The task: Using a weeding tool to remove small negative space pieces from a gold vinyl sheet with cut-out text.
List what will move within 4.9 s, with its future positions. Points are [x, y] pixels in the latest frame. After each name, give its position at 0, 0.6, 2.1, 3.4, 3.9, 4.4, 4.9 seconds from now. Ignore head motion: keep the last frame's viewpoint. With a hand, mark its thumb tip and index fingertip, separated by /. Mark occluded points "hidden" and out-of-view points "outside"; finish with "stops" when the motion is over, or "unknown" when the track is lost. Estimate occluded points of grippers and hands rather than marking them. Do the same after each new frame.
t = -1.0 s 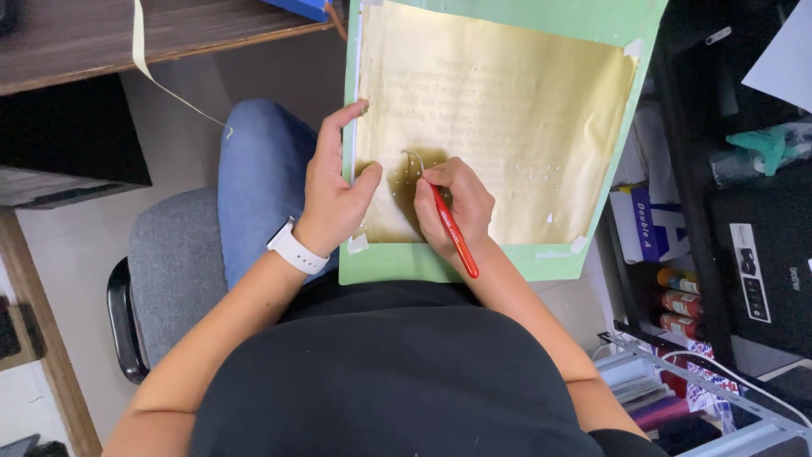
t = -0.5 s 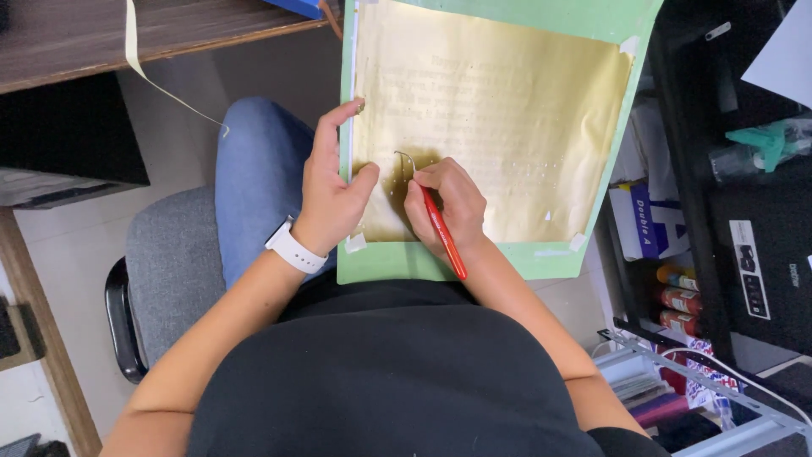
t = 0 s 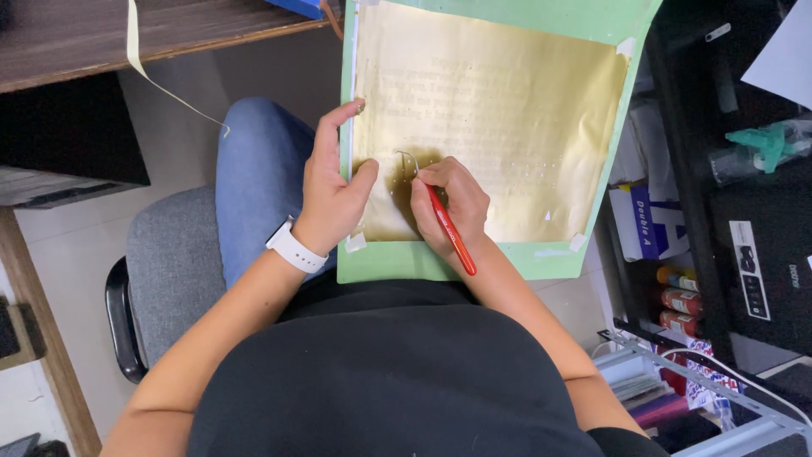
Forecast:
left hand: [368, 165]/[358, 103] [373, 163]/[360, 102] [372, 165]/[353, 121] [392, 150]/[362, 111] [389, 155]/[388, 127] [389, 154]/[380, 118] [390, 151]/[379, 118]

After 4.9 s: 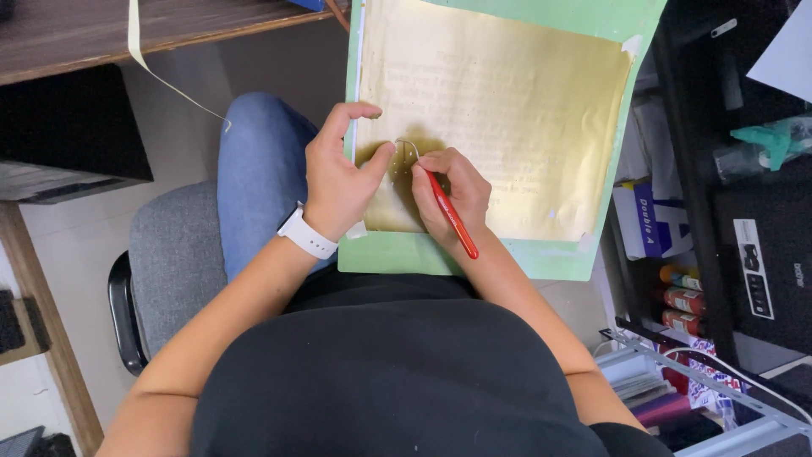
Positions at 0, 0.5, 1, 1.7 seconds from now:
left hand: [388, 144]/[376, 111] [388, 145]/[376, 109] [391, 139]/[376, 107] [386, 133]/[387, 137]

